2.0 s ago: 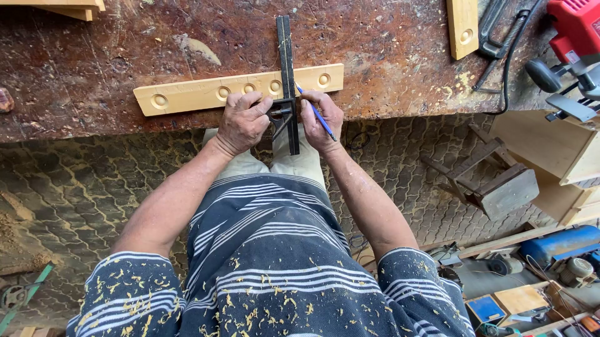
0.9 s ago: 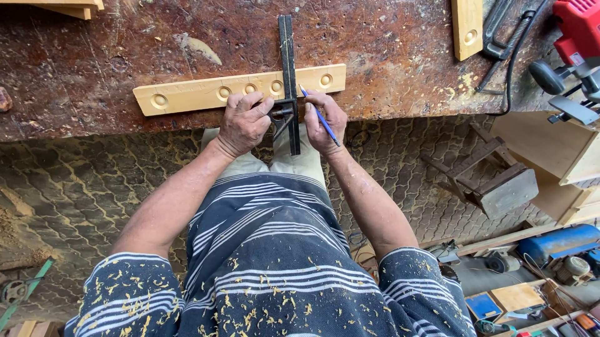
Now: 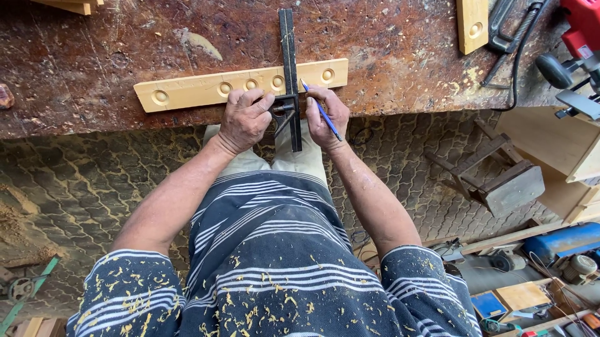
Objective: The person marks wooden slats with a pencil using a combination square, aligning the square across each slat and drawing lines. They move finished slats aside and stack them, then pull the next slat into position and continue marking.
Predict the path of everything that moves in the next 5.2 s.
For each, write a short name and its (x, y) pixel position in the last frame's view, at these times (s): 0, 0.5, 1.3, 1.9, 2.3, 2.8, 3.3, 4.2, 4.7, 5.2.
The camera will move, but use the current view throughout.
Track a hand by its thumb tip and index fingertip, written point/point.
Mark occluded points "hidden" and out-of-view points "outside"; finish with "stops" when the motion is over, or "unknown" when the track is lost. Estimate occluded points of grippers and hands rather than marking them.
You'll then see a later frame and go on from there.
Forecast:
metal combination square: (291, 89) (287, 90) (276, 90) (289, 90) (295, 90) (292, 90) (291, 90) (292, 90) (298, 92) (319, 90)
blue pencil: (322, 110) (323, 111) (324, 112) (322, 112) (324, 113) (323, 111) (323, 112) (317, 108) (336, 145) (352, 138)
left hand: (268, 119)/(265, 117) (265, 119)/(262, 116) (253, 119)/(248, 119) (268, 121)/(264, 118) (273, 120)/(269, 118) (270, 120)/(267, 118) (269, 120)/(266, 117) (271, 120)/(267, 118) (277, 119)/(273, 119) (297, 116)/(291, 118)
right hand: (312, 98)/(311, 91) (313, 97)/(312, 90) (314, 100)/(314, 91) (313, 102)/(311, 93) (314, 100)/(311, 92) (315, 100)/(311, 92) (313, 100)/(311, 91) (306, 94)/(306, 85) (324, 137)/(325, 132) (342, 128)/(344, 122)

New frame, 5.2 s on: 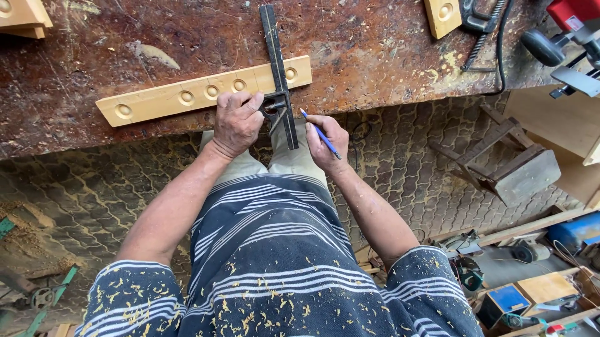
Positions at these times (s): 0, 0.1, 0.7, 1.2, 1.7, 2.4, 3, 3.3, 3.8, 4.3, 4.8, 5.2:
metal combination square: (280, 86) (279, 86) (274, 74) (275, 73) (277, 72) (279, 70) (276, 70) (269, 80) (166, 100) (152, 96) stops
blue pencil: (321, 134) (317, 133) (281, 115) (278, 105) (277, 102) (276, 105) (278, 114) (282, 122) (257, 137) (211, 148) (200, 144) (176, 123)
left hand: (261, 116)/(255, 118) (260, 117)/(256, 117) (257, 118)/(252, 117) (255, 115)/(252, 115) (257, 115)/(254, 115) (260, 113)/(258, 112) (259, 114)/(255, 113) (252, 117)/(247, 116) (149, 130)/(145, 131) (137, 127)/(131, 129) stops
right hand: (309, 124)/(310, 117) (306, 122)/(307, 115) (272, 106)/(269, 91) (269, 94)/(266, 78) (270, 93)/(265, 77) (271, 100)/(268, 78) (270, 105)/(267, 90) (268, 111)/(264, 100) (243, 130)/(240, 120) (198, 141)/(194, 132) (186, 138)/(182, 129) (162, 118)/(152, 108)

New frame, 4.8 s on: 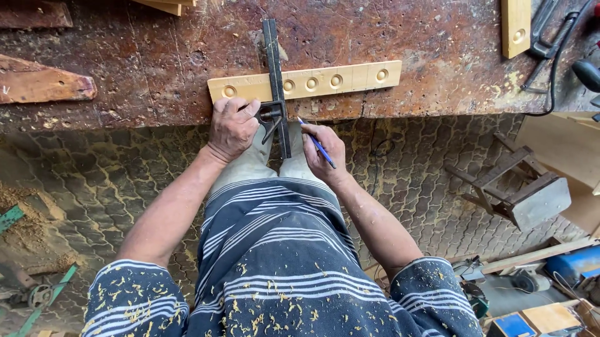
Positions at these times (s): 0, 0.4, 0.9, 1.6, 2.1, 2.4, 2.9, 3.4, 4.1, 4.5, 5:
metal combination square: (277, 96) (277, 94) (273, 94) (274, 93) (277, 94) (276, 93) (274, 96) (246, 97) stops
blue pencil: (317, 143) (306, 121) (297, 95) (311, 86) (317, 90) (300, 99) (280, 81) (290, 98) (281, 102) (276, 105) (285, 127)
left hand: (257, 122)/(251, 123) (255, 120)/(251, 122) (256, 124)/(251, 125) (256, 122)/(252, 123) (256, 119)/(255, 122) (256, 119)/(254, 121) (256, 119)/(253, 121) (228, 126)/(225, 127) (226, 126)/(222, 128) (228, 126)/(224, 130) (228, 123)/(225, 125)
right hand: (305, 136)/(304, 127) (293, 116)/(289, 105) (278, 95)/(277, 92) (292, 86)/(288, 84) (300, 89)/(297, 84) (284, 98)/(281, 93) (266, 75)/(264, 70) (275, 91)/(270, 83) (269, 97)/(264, 89) (265, 98)/(260, 89) (269, 121)/(266, 117)

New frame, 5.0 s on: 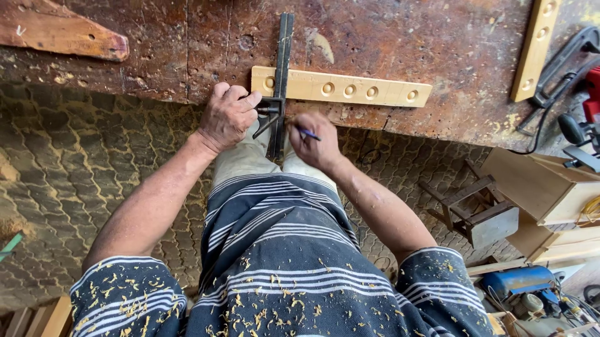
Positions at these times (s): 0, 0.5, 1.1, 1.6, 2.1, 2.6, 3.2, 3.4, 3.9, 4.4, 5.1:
metal combination square: (280, 95) (221, 91) (237, 58) (228, 63) (197, 61) (203, 38) (193, 28) (200, 36) (239, 57) (244, 57) (237, 109)
blue pencil: (307, 133) (348, 111) (408, 82) (424, 125) (430, 94) (419, 120) (471, 98) (458, 93) (513, 39) (598, 60) (364, 112)
wooden slat with round recesses: (341, 88) (365, 86) (387, 82) (365, 97) (392, 79) (411, 65) (404, 64) (397, 63) outside (445, 52) (445, 52)
wooden slat with round recesses: (537, 47) (537, 47) (537, 47) (537, 47) (537, 47) (537, 47) (537, 47) (537, 47) (537, 47) outside (351, 112)
left hand: (255, 117)/(250, 117) (215, 122)/(210, 122) (240, 93)/(232, 87) (232, 99)/(226, 93) (203, 98)/(199, 90) (214, 81)/(208, 72) (203, 63)/(200, 57) (212, 70)/(206, 63) (247, 92)/(239, 76) (251, 93)/(245, 77) (233, 142)/(230, 135)
right hand: (294, 124)/(291, 118) (342, 117)/(344, 91) (390, 90)/(408, 66) (403, 128)/(427, 107) (410, 105)/(425, 78) (412, 111)/(414, 105) (439, 102)/(469, 81) (431, 104)/(456, 81) (475, 46)/(525, 15) (559, 55)/(599, 38) (351, 114)/(354, 104)

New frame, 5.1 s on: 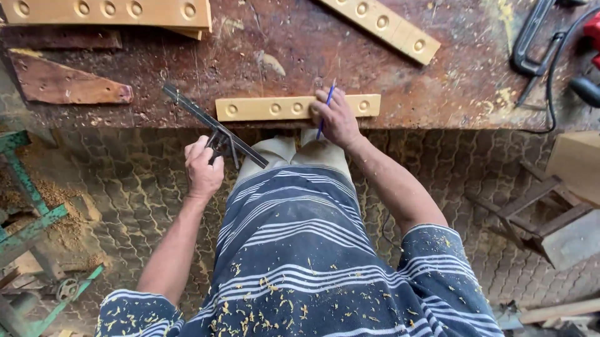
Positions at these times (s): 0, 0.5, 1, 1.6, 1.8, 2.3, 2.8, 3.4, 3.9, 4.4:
metal combination square: (217, 129) (265, 121) (268, 121) (269, 121) (270, 121) (268, 126) (267, 130) (251, 126) stops
blue pencil: (326, 110) (324, 132) (307, 134) (307, 133) (312, 132) (278, 109) (268, 103) (295, 120) stops
left hand: (218, 157)/(215, 151) (250, 142)/(247, 142) (249, 142)/(246, 144) (248, 139)/(245, 141) (249, 140)/(245, 142) (248, 144)/(247, 145) (247, 144)/(246, 145) (231, 142)/(229, 148) stops
right hand: (316, 114)/(313, 104) (309, 140)/(311, 121) (294, 143)/(293, 125) (294, 142)/(295, 126) (298, 137)/(299, 121) (264, 115)/(262, 112) (261, 113)/(266, 112) (287, 126)/(283, 110) (284, 121)/(281, 109) (287, 119)/(283, 105)

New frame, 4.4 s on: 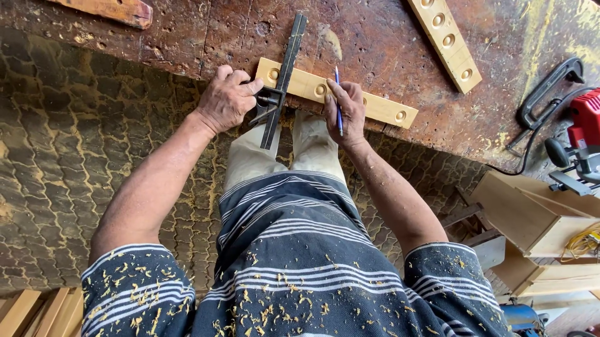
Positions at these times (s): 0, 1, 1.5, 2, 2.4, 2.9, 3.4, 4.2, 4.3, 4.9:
metal combination square: (280, 89) (313, 91) (363, 117) (364, 117) (364, 119) (363, 119) (389, 130) stops
blue pencil: (338, 101) (343, 148) (386, 141) (383, 143) (383, 146) (381, 141) (418, 158) stops
left hand: (251, 99)/(246, 108) (294, 104)/(283, 106) (336, 129)/(332, 127) (335, 131)/(331, 129) (334, 131)/(332, 129) (335, 131)/(331, 131) (363, 143)/(359, 141) (365, 141)/(365, 140) stops
right hand: (330, 96)/(331, 79) (334, 139)/(334, 132) (381, 132)/(385, 123) (378, 136)/(382, 126) (378, 138)/(381, 128) (374, 134)/(380, 123) (416, 147)/(421, 139) stops

